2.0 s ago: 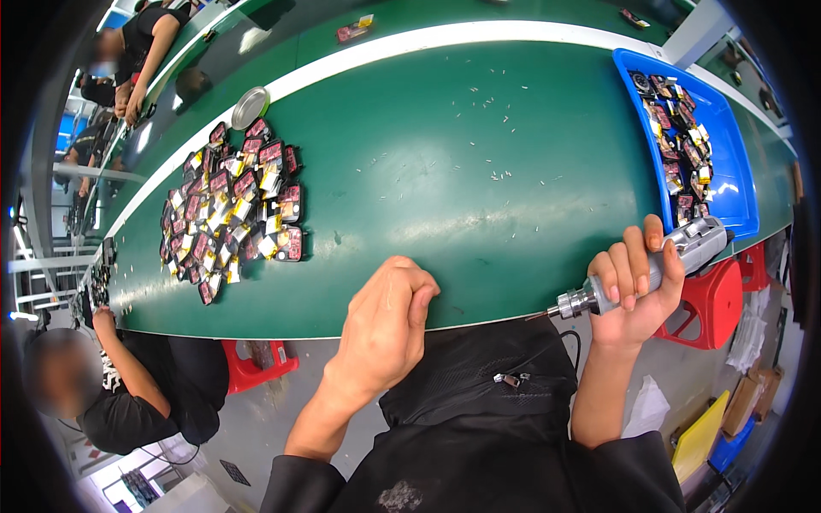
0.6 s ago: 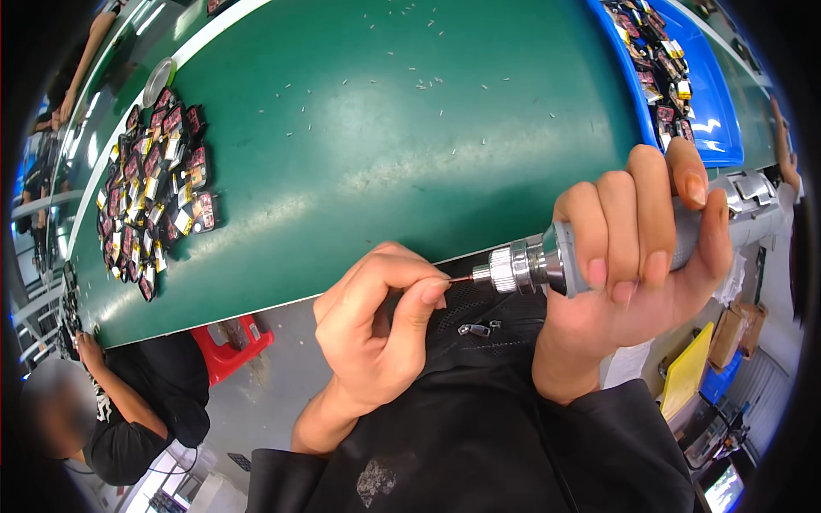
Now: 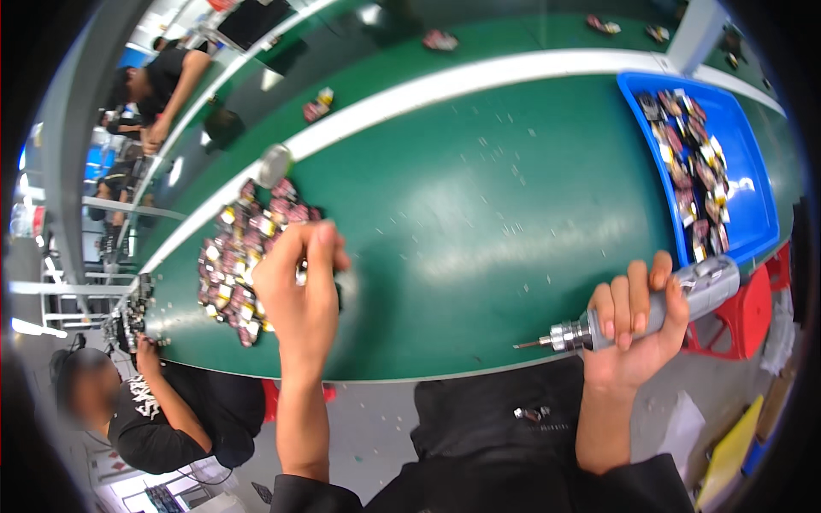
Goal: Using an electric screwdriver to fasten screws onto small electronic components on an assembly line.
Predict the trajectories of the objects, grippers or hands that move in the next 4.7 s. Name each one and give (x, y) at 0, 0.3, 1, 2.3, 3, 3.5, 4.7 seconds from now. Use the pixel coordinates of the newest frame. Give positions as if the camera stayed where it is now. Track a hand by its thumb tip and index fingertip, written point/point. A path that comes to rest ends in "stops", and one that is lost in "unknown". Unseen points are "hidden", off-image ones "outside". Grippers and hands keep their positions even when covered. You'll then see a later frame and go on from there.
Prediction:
grey electric screwdriver: (641, 312) (639, 311) (639, 304) (584, 366) (632, 339) (612, 316) (567, 319)
small black and pink electronic component: (317, 105) (307, 108) (292, 102) (511, 340) (509, 347) hidden (499, 345)
left hand: (328, 221)/(331, 231) (315, 112)/(289, 102) (299, 113)/(293, 101) (488, 347)/(492, 327) (474, 377)/(490, 340) unknown
right hand: (680, 273)/(661, 280) (665, 279)/(648, 290) (655, 276)/(642, 285) (543, 365)/(537, 365) (699, 305)/(658, 325) (682, 271)/(641, 296) (580, 311)/(574, 323)

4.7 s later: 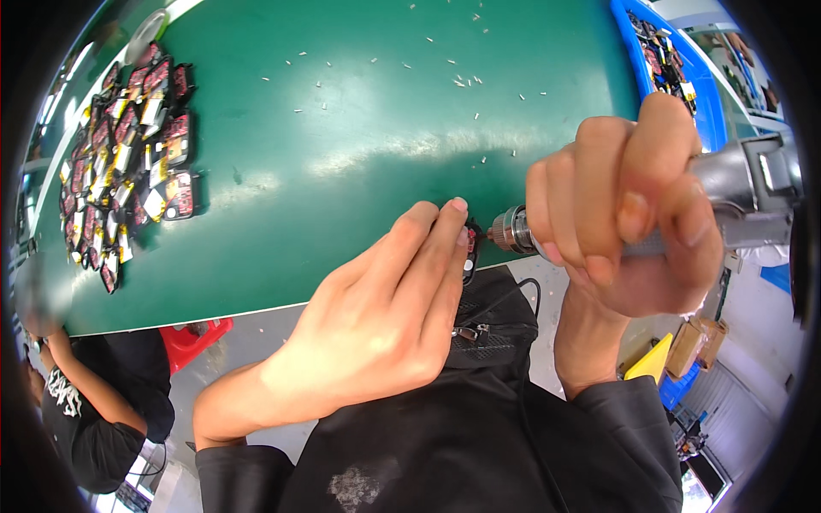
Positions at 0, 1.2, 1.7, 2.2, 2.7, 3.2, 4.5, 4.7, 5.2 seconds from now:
grey electric screwdriver: (648, 208) (630, 218) (636, 226) (658, 270) (654, 292) (669, 285) (631, 217) (633, 231) (606, 283)
small black and pink electronic component: outside outside outside outside outside outside outside (339, 78) (451, 231)
left hand: (421, 285)/(450, 236) (260, 102)/(265, 80) (296, 146)/(316, 120) (404, 270)/(411, 258) (452, 328)/(465, 317) (451, 297)/(453, 301) outside (299, 92)/(361, 6) (407, 252)/(441, 207)
right hand: (696, 196)/(641, 218) (626, 211)/(607, 215) (632, 216)/(613, 222) (699, 238)/(683, 246) (741, 260)/(726, 268) (732, 263)/(713, 268) (639, 196)/(620, 205) (645, 209)/(629, 219) (602, 264)/(591, 273)

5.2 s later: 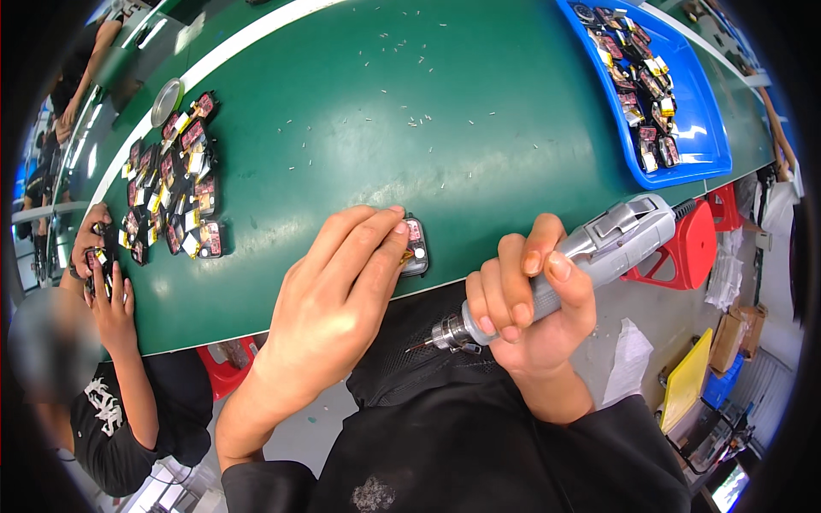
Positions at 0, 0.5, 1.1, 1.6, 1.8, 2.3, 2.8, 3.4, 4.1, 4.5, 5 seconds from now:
grey electric screwdriver: (558, 273) (529, 281) (533, 275) (601, 235) (584, 212) (555, 200) (550, 194) (525, 165) (696, 478) (737, 444) (660, 305)
small black and pink electronic component: (412, 246) (427, 252) (430, 251) (432, 262) (434, 260) (428, 256) (431, 258) (430, 256) (124, 285) stops
left hand: (386, 270)/(402, 228) (399, 279)/(410, 240) (417, 280)/(410, 247) (400, 297)/(405, 257) (400, 295)/(406, 255) (402, 282)/(409, 252) (403, 283)/(409, 252) (405, 295)/(414, 250) (180, 270)/(156, 238) (274, 151)/(272, 129) (282, 184)/(279, 182)
right hand: (552, 256)/(539, 266) (490, 271)/(472, 283) (472, 286)/(468, 283) (704, 190)/(649, 211) (688, 138)/(631, 162) (649, 119)/(592, 149) (628, 100)/(572, 144) (526, 144)/(505, 192) outside outside (690, 318)/(670, 258)

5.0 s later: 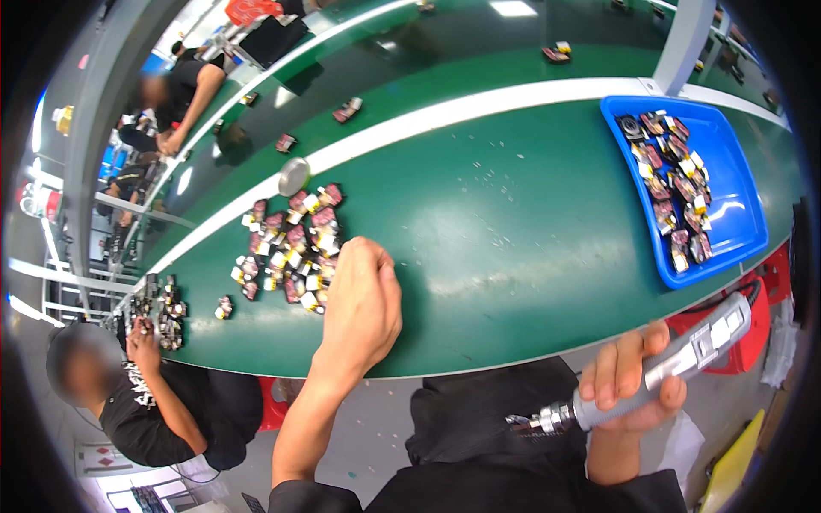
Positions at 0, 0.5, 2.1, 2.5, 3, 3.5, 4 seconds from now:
grey electric screwdriver: (648, 374) (605, 356) (575, 311) (579, 324) (546, 359) (549, 358) (590, 317)
small black and pink electronic component: (286, 144) (286, 144) (251, 161) (428, 300) (466, 320) (488, 333) (489, 338)
left hand: (386, 267)/(385, 265) (462, 373)/(467, 374) (247, 167)/(246, 153) (400, 315)/(420, 278) (445, 334)/(456, 307) (468, 353)/(474, 328) (460, 366)/(473, 333)
right hand: (677, 385)/(654, 337) (682, 343)/(671, 331) (594, 293)/(580, 306) (590, 313)/(574, 325) (538, 359)/(524, 370) (509, 364)/(497, 370) (657, 271)/(626, 296)

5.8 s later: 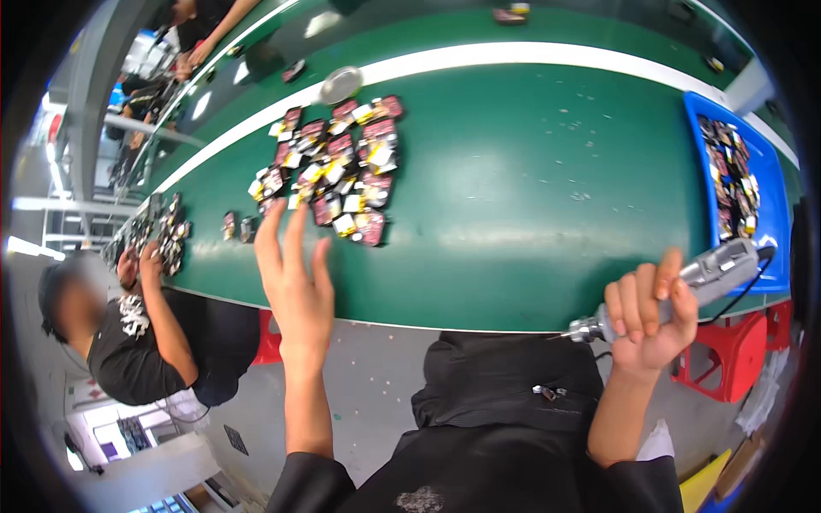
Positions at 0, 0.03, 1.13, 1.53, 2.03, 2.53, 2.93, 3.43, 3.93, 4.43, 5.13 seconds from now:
grey electric screwdriver: (667, 295) (669, 296) (674, 337) (663, 348) (668, 326) (657, 299) (654, 303) (653, 298) (628, 346) (626, 342) (665, 288)
small black and pink electronic component: (294, 71) (294, 71) (294, 71) (294, 71) (294, 71) (294, 71) (260, 91) (479, 208) (542, 287) (561, 303) (555, 311)
left hand: (326, 245)/(309, 206) (343, 243)/(331, 204) (517, 339)/(518, 341) (520, 349)/(525, 354) (539, 336)/(541, 330) (240, 126)/(242, 125) (264, 96)/(255, 96) (438, 230)/(472, 188) (509, 293)/(532, 267) (531, 313)/(542, 291) (517, 323)/(536, 296)
right hand: (688, 282)/(673, 295) (687, 281)/(672, 296) (737, 305)/(716, 325) (734, 321)/(710, 338) (730, 301)/(705, 317) (688, 272)/(672, 288) (672, 286)/(655, 301) (669, 283)/(652, 296) (626, 344)/(609, 356) (594, 333)/(579, 339) (736, 251)/(696, 266)

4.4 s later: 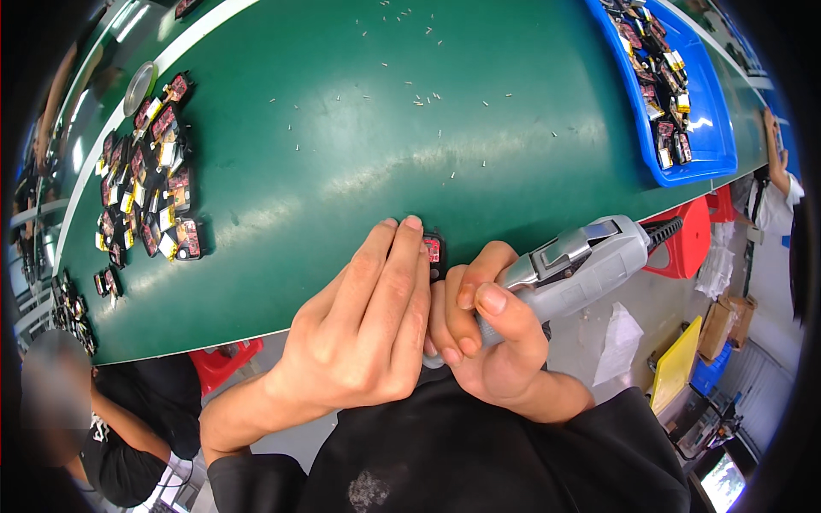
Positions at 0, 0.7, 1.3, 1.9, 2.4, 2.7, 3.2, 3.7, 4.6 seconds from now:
grey electric screwdriver: (545, 287) (591, 209) (540, 207) (614, 226) (585, 221) (589, 217) (605, 233) (622, 296) (614, 214)
small black and pink electronic component: (432, 256) (433, 267) (432, 269) (264, 291) (119, 292) (119, 292) (119, 292) (119, 292) hidden
left hand: (399, 277)/(402, 247) (390, 292)/(400, 253) (393, 287)/(410, 251) (258, 322)/(240, 283) (259, 139)/(254, 107) (263, 111)/(264, 97) (322, 259)/(323, 257) (404, 337)/(420, 333) (87, 193)/(89, 159)
right hand: (492, 287)/(474, 298) (714, 138)/(647, 169) (645, 132)/(574, 203) (698, 223)/(668, 221) (582, 200)/(561, 216) (583, 200)/(561, 224) (614, 202)/(588, 223) (726, 248)/(703, 269) (662, 173)/(641, 187)

